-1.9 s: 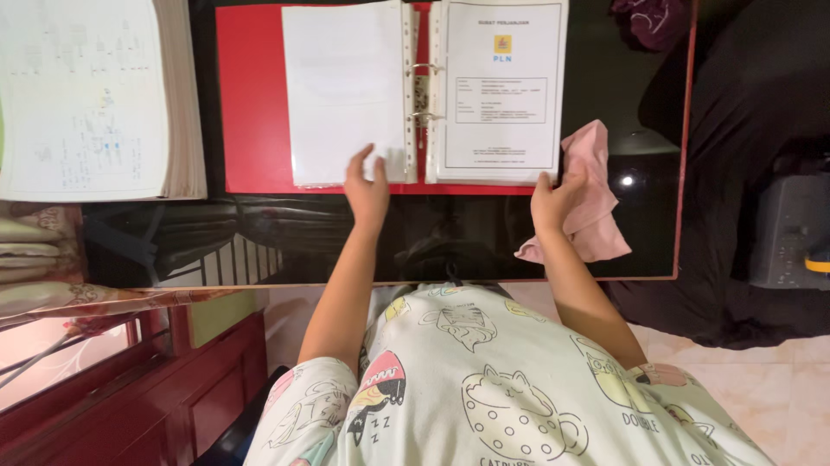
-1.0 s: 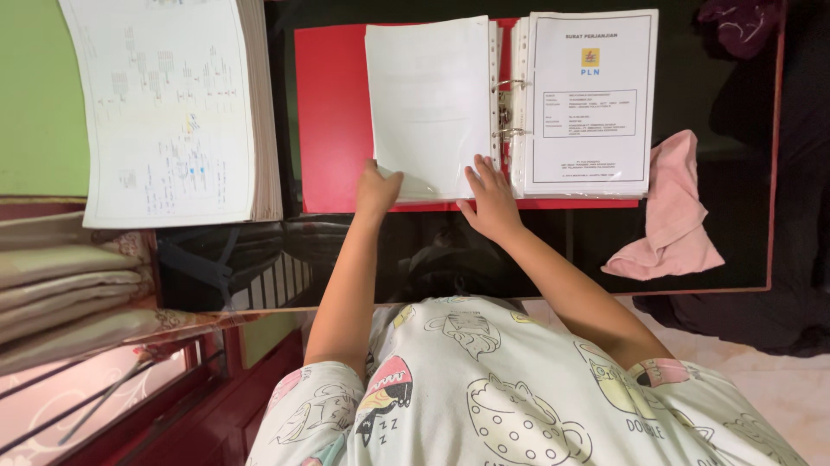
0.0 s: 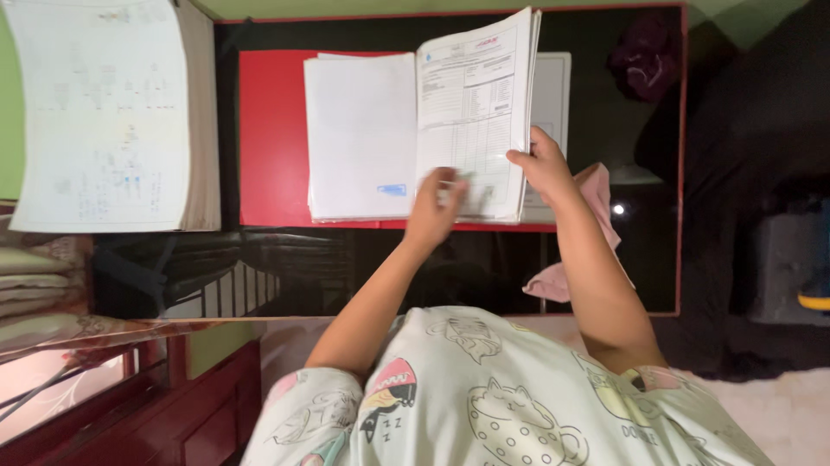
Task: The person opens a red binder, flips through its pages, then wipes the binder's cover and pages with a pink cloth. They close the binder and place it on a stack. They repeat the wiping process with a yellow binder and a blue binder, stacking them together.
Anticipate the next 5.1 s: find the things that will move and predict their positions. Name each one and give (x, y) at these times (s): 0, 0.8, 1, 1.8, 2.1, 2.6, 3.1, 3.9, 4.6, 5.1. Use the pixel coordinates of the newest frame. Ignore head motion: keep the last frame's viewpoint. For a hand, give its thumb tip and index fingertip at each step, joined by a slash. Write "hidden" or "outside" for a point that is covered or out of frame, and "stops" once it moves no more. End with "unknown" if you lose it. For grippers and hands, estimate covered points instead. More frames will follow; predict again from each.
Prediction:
bunch of sleeved forms with red logo: (472, 119) (509, 123) (526, 140) (501, 129) (501, 128) (507, 135) (513, 129) (497, 133) (501, 132) (512, 133)
left hand: (461, 187)/(452, 178) (458, 181)/(435, 178) (472, 186)/(452, 179) (444, 172)/(441, 174) (442, 170)/(441, 171) (445, 171)/(443, 173) (445, 169)/(441, 165) (439, 181)/(431, 168) (444, 204)/(430, 194) (455, 205)/(436, 185)
right hand: (508, 153)/(510, 135) (544, 165)/(558, 144) (568, 169)/(575, 157) (515, 143)/(518, 122) (444, 114)/(433, 109) (445, 111)/(446, 115) (481, 114)/(477, 99) (545, 148)/(550, 135) (549, 204)/(553, 186) (554, 190)/(556, 174)

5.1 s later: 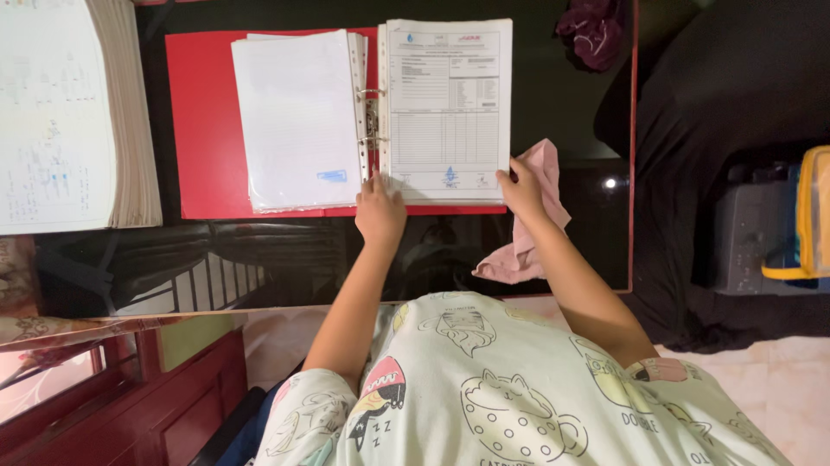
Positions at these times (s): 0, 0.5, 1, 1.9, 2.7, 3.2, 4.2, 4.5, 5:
bunch of sleeved forms with red logo: (446, 114) (465, 120) (486, 113) (473, 115) stops
bunch of sleeved forms with blue stamp: (298, 122) (298, 122) (298, 122) (298, 122) (298, 122) (298, 122) (298, 122) (341, 119) (356, 96)
left hand: (398, 192)/(377, 172) (433, 110)/(421, 89) (437, 66)/(410, 52) (342, 166)/(341, 156) (319, 196)/(288, 178) (333, 202)/(298, 178) (335, 190)/(298, 169) (324, 182)/(299, 169) (386, 193)/(372, 158)
right hand: (498, 172)/(501, 156) (517, 85)/(517, 89) (540, 66)/(544, 64) (556, 106)/(563, 93) (367, 158)/(368, 137) (363, 124)/(390, 95) (363, 159)/(381, 128) (338, 164)/(352, 147) (394, 133)/(400, 110)

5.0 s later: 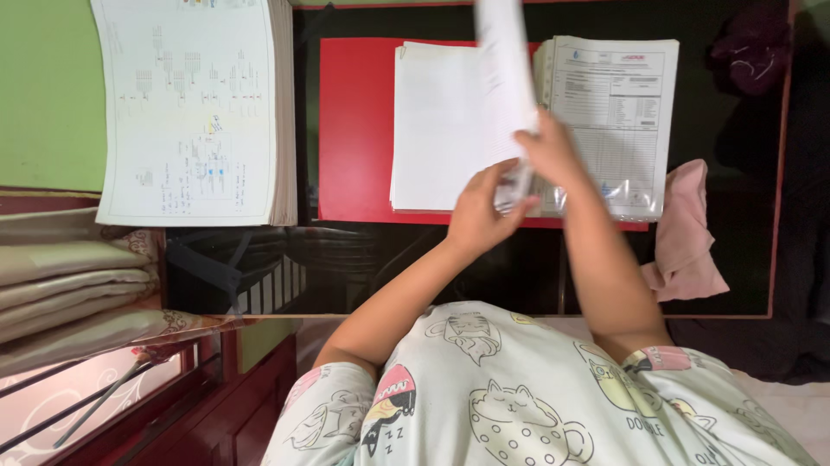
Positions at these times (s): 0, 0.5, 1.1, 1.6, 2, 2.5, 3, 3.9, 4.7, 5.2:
bunch of sleeved forms with blue stamp: (506, 97) (569, 101) (567, 130) (568, 131) (571, 118) (572, 114) (556, 117) (553, 112) (541, 116) (545, 119)
left hand: (526, 198)/(513, 161) (497, 153)/(493, 158) (516, 181)/(486, 160) (510, 189)/(486, 163) (509, 181)/(491, 158) (510, 179)/(502, 154) (490, 160)/(476, 153) (499, 186)/(467, 149) (493, 188)/(468, 146) (495, 192)/(475, 147)
right hand: (519, 137)/(523, 114) (600, 133)/(601, 105) (616, 167)/(606, 155) (619, 177)/(641, 155) (511, 116)/(498, 101) (504, 105)/(495, 98) (486, 99)/(480, 97) (578, 91)/(592, 64) (586, 84)/(611, 68) (597, 81)/(613, 62)

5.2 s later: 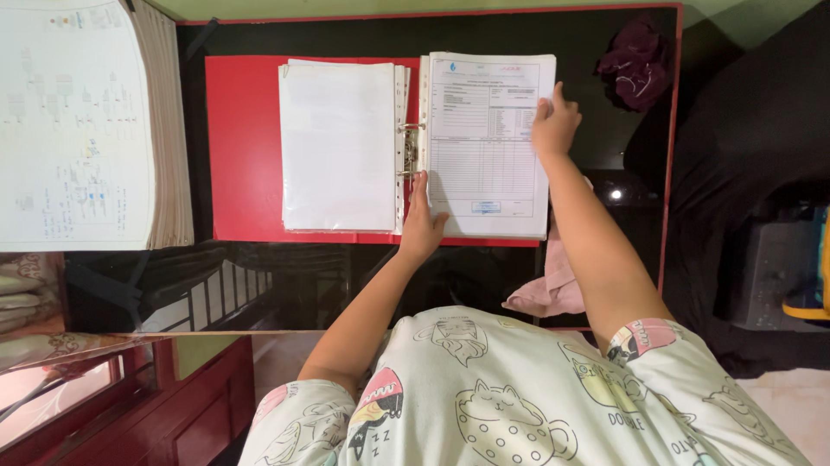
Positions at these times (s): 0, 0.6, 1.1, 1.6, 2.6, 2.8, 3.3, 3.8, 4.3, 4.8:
bunch of sleeved forms with blue stamp: (488, 145) (476, 160) (469, 175) (461, 175) (472, 181) stops
bunch of sleeved pages with blue table: (340, 146) (340, 146) (340, 146) (340, 146) (381, 141) (370, 143) (491, 125) (465, 163) (399, 171) (414, 165)
left hand: (443, 216)/(421, 173) (436, 214)/(411, 175) (432, 212)/(405, 177) (416, 218)/(397, 194) (366, 186)/(358, 183) (382, 185)/(374, 176) (547, 207)/(540, 183) (427, 177)/(433, 187) (384, 176)/(405, 179) (398, 186)/(402, 192)
right hand: (542, 103)/(557, 83) (535, 145)/(538, 141) (513, 187)/(522, 184) (518, 191)/(537, 165) (401, 204)/(406, 182) (402, 182)/(412, 164) (542, 143)/(549, 118) (504, 170)/(507, 151) (416, 184)/(428, 147) (459, 174)/(466, 139)

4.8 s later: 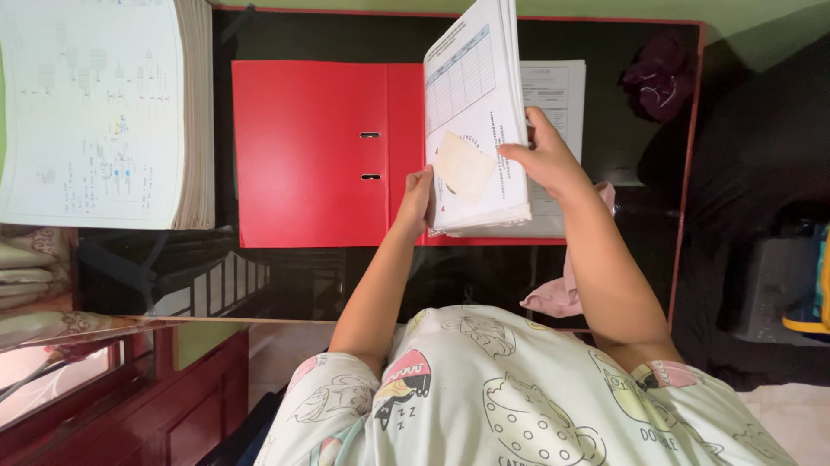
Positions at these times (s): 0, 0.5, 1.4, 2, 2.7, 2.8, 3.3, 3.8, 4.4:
bunch of sleeved pages with blue table: (473, 123) (449, 125) (392, 143) (390, 136) (388, 133) (389, 134) (392, 132) (397, 133) (398, 126)
bunch of sleeved pages with CSE letterhead: hidden hidden (546, 126) (534, 131) (530, 133) (527, 136) (528, 137) (541, 136) (532, 126)
left hand: (429, 165)/(430, 173) (427, 145)/(458, 166) (354, 165)/(355, 150) (354, 163)/(357, 152) (356, 160)/(360, 145) (359, 159)/(362, 144) (363, 157)/(366, 141) (366, 161)/(369, 145) (370, 153)/(373, 138)
right hand: (500, 147)/(507, 115) (465, 118)/(456, 123) (616, 124)/(599, 134) (588, 153)/(604, 134) (468, 149)/(472, 118) (465, 146)/(469, 116) (465, 123)/(464, 118) (480, 126)/(474, 109) (504, 151)/(511, 128)

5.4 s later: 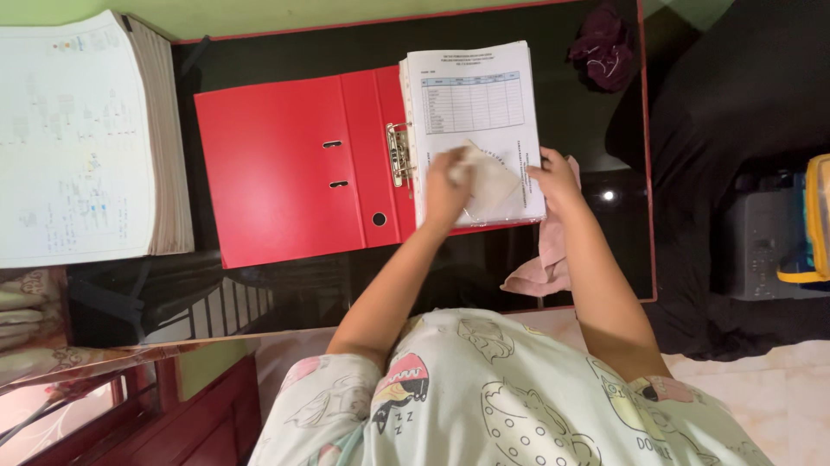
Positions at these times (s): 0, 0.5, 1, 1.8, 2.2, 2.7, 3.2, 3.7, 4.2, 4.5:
pink cloth: (547, 252) (547, 252) (547, 252) (547, 252) (547, 252) (547, 252) (547, 252) (547, 252) (552, 226) (571, 211)
left hand: (469, 165)/(463, 147) (426, 155)/(419, 152) (413, 151)/(416, 146) (415, 148)/(407, 142) (417, 149)/(408, 135) (408, 170)/(412, 163) (420, 180)/(413, 174) (424, 180)/(397, 159) (486, 199)/(462, 161) (485, 202)/(468, 165)
right hand: (526, 167)/(531, 149) (557, 146)/(568, 126) (412, 118)/(400, 122) (410, 112)/(412, 111) (420, 112)/(415, 109) (423, 165)/(414, 140) (430, 199)/(424, 173) (437, 201)/(436, 172) (546, 212)/(570, 189) (578, 195)/(588, 182)

